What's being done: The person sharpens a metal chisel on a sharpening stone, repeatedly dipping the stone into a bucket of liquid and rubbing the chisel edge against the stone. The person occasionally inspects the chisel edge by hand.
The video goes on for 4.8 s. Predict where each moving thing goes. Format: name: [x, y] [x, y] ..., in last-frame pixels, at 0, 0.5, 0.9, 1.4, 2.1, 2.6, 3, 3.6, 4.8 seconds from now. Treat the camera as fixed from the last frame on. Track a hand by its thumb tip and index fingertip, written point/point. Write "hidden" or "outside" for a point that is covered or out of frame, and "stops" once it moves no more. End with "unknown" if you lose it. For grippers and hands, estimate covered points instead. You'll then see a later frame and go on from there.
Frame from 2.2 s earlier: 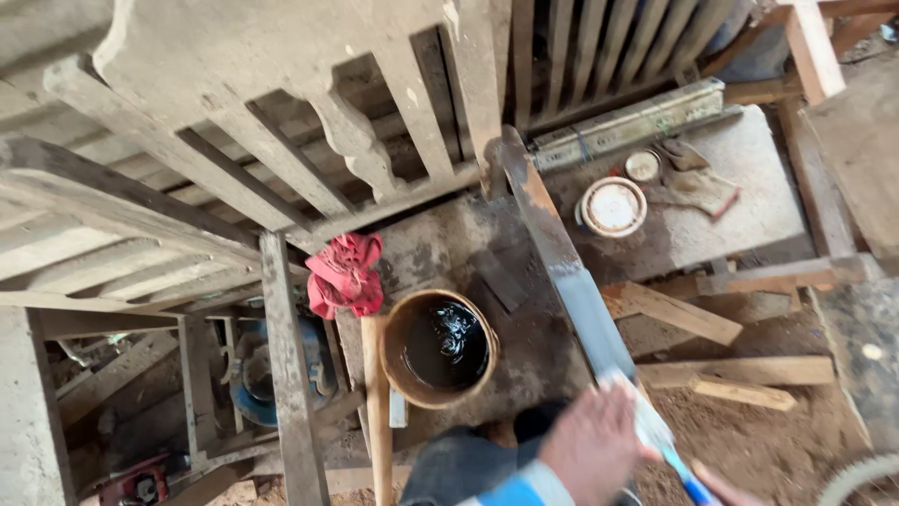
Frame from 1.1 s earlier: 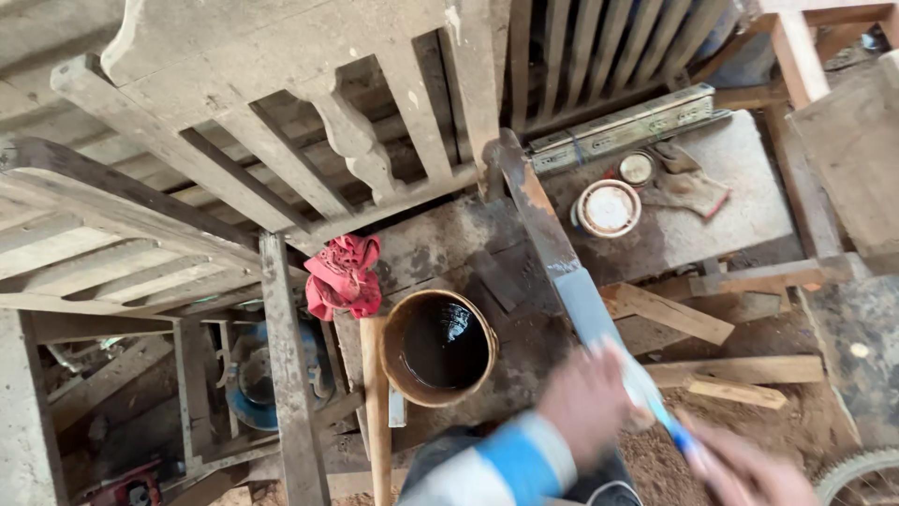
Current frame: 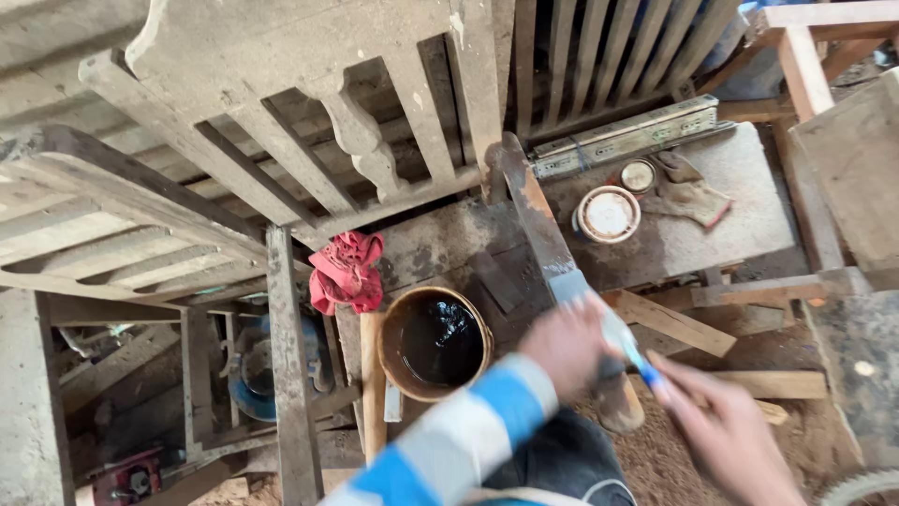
metal chisel with blue collar: [634, 354] [642, 338] [677, 394] [697, 452] [663, 382] [683, 457] [660, 415] [660, 318] [696, 362]
rectangular sharpening stone: [583, 320] [583, 320] [583, 320] [583, 320] [583, 320] [583, 320] [583, 320] [583, 320] [596, 335]
left hand: [584, 369]/[598, 350] [629, 327]/[608, 287] [641, 395]/[629, 344] [668, 433]/[645, 391] [632, 380]/[616, 358] [657, 437]/[640, 388] [631, 420]/[627, 399] [563, 301]/[532, 266] [621, 329]/[552, 284]
right hand: [664, 396]/[660, 370] [666, 377]/[659, 351] [689, 405]/[682, 378] [696, 426]/[689, 393] [691, 410]/[687, 390] [695, 461]/[689, 422] [678, 433]/[672, 395] [696, 377]/[689, 338] [726, 426]/[728, 387]

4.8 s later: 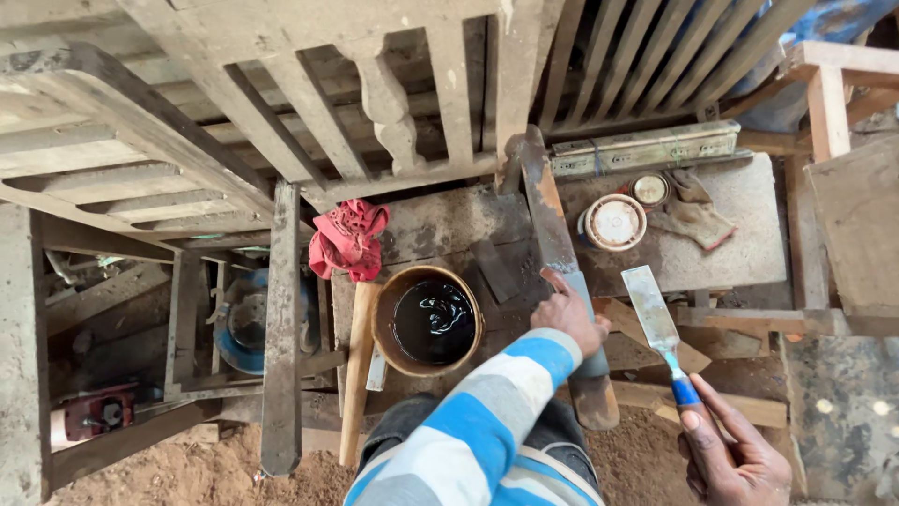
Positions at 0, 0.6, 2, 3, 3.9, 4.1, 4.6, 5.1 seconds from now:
metal chisel with blue collar: [671, 360] [706, 347] [677, 359] [655, 366] [654, 361] [664, 364] [636, 367] [681, 409]
rectangular sharpening stone: [582, 322] [588, 316] [610, 317] [603, 321] [602, 322] [602, 323] [624, 315] [451, 310]
left hand: [603, 321]/[543, 270] [600, 316]/[533, 270] [614, 320]/[539, 286] [618, 340]/[544, 288] [619, 338]/[542, 290] [621, 340]/[545, 289] [639, 352]/[570, 296] [451, 297]/[463, 297]
right hand: [690, 422]/[697, 387] [727, 402]/[736, 371] [707, 406]/[690, 390] [675, 402]/[666, 370] [674, 402]/[669, 367] [680, 399]/[667, 354] [648, 394]/[646, 355] [700, 469]/[705, 428]

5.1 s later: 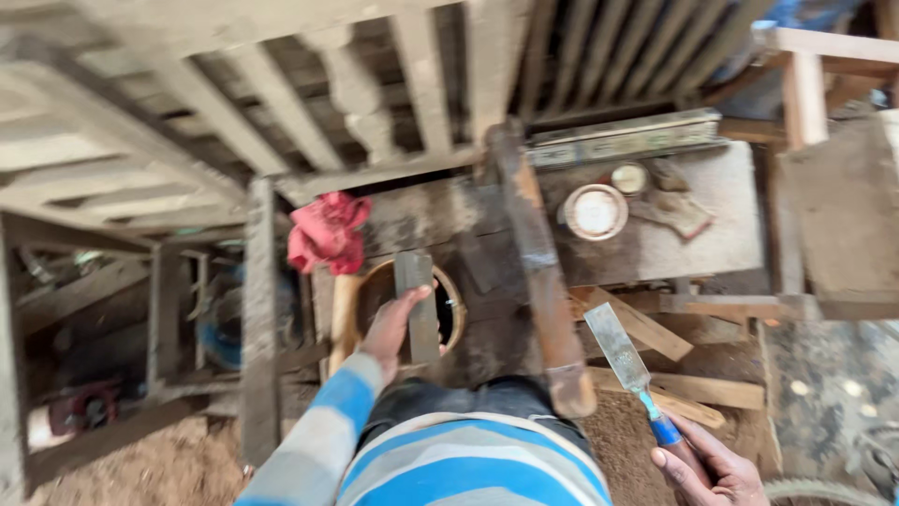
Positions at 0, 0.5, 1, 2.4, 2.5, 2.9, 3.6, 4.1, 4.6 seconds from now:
metal chisel with blue collar: [646, 399] [558, 436] [585, 473] [692, 473] [693, 467] [674, 449] [583, 406] [574, 398] [558, 413]
rectangular sharpening stone: [417, 306] [397, 323] [411, 330] [562, 324] [562, 320] [563, 316] [549, 308] stops
left hand: [418, 293]/[433, 292] [408, 301]/[384, 290] [416, 309]/[404, 307] [589, 347]/[530, 308] [589, 340]/[530, 304] [591, 316]/[525, 283] [554, 292]/[554, 315] [539, 279]/[560, 292] [586, 323]/[584, 320]
right hand: [663, 457]/[669, 418] [563, 497]/[574, 456] outside/[602, 492] outside/[697, 490] outside/[700, 486] outside/[685, 468] [581, 471]/[595, 416] [574, 463]/[569, 397] [581, 443]/[511, 418]

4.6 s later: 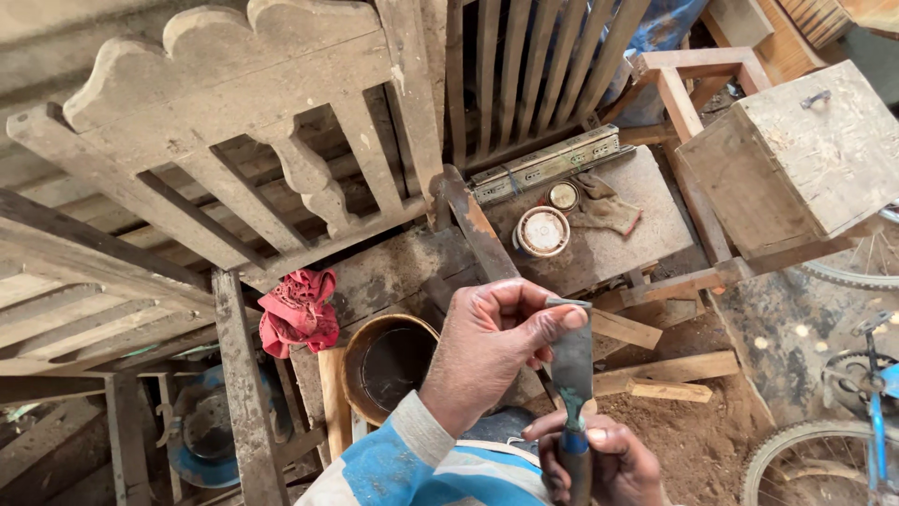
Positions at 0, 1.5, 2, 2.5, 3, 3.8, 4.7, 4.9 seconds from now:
metal chisel with blue collar: [573, 408] [601, 417] [552, 423] [596, 397] [592, 392] [579, 373] [584, 328] [606, 382]
left hand: [573, 318]/[570, 317] [574, 360]/[584, 359] [433, 338]/[431, 342] [433, 346]/[437, 340] [565, 387]/[555, 350] [547, 390]/[560, 382] [581, 323]/[560, 285] [584, 387]/[576, 365]
right hand: [600, 432]/[532, 432] [633, 429]/[575, 411] [578, 457]/[567, 439] [614, 440]/[623, 400] [613, 425]/[608, 399] [606, 405]/[603, 382] [604, 359]/[602, 341] [635, 413]/[626, 381]

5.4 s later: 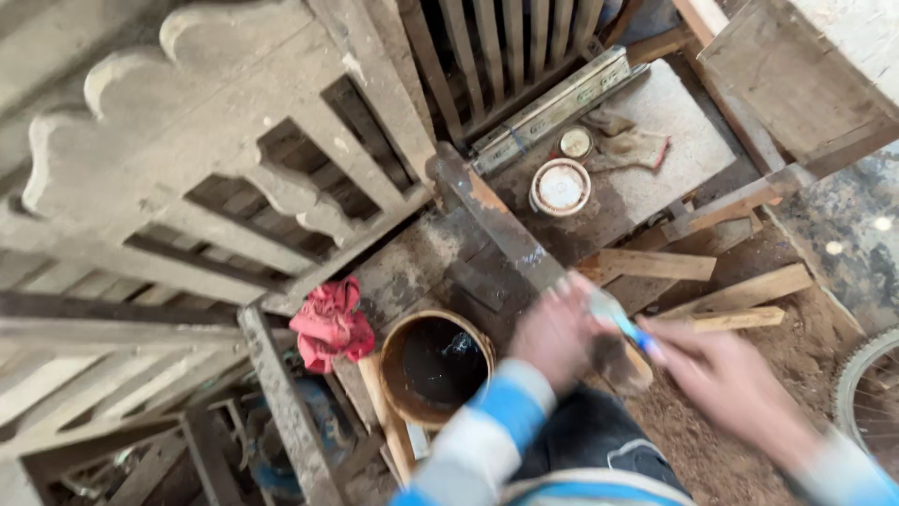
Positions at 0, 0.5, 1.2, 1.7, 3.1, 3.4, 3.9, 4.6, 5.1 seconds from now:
metal chisel with blue collar: [624, 323] [608, 300] [673, 382] [641, 355] [612, 344] [636, 392] [610, 360] [676, 431] [662, 399]
left hand: [589, 342]/[600, 323] [593, 302]/[571, 267] [631, 374]/[650, 371] [608, 363]/[601, 343] [586, 362]/[591, 350] [611, 393]/[579, 350] [577, 360]/[563, 349] [652, 417]/[614, 360] [642, 389]/[608, 342]
right hand: [655, 350]/[646, 321] [636, 329]/[636, 309] [704, 420]/[697, 390] [657, 372]/[656, 347] [638, 377]/[639, 348] [651, 408]/[653, 380] [623, 380]/[626, 352] [666, 426]/[662, 398] [680, 417]/[673, 390]

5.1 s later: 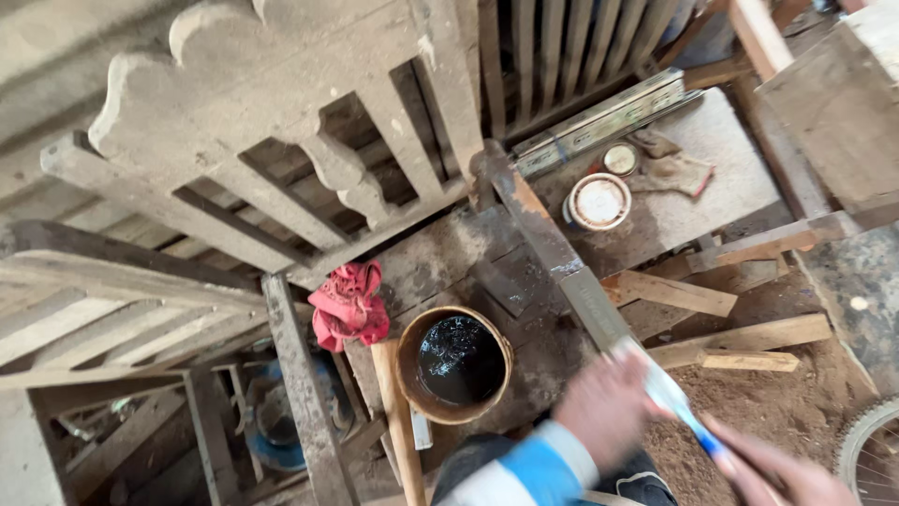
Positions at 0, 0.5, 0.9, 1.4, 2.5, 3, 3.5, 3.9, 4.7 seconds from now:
metal chisel with blue collar: [687, 416] [657, 347] outside outside outside outside outside outside outside
left hand: [669, 404]/[637, 354] [615, 295]/[583, 237] [813, 432]/[793, 428] outside outside outside outside outside outside
right hand: [703, 435]/[697, 409] [689, 388]/[678, 361] outside outside outside outside outside outside outside

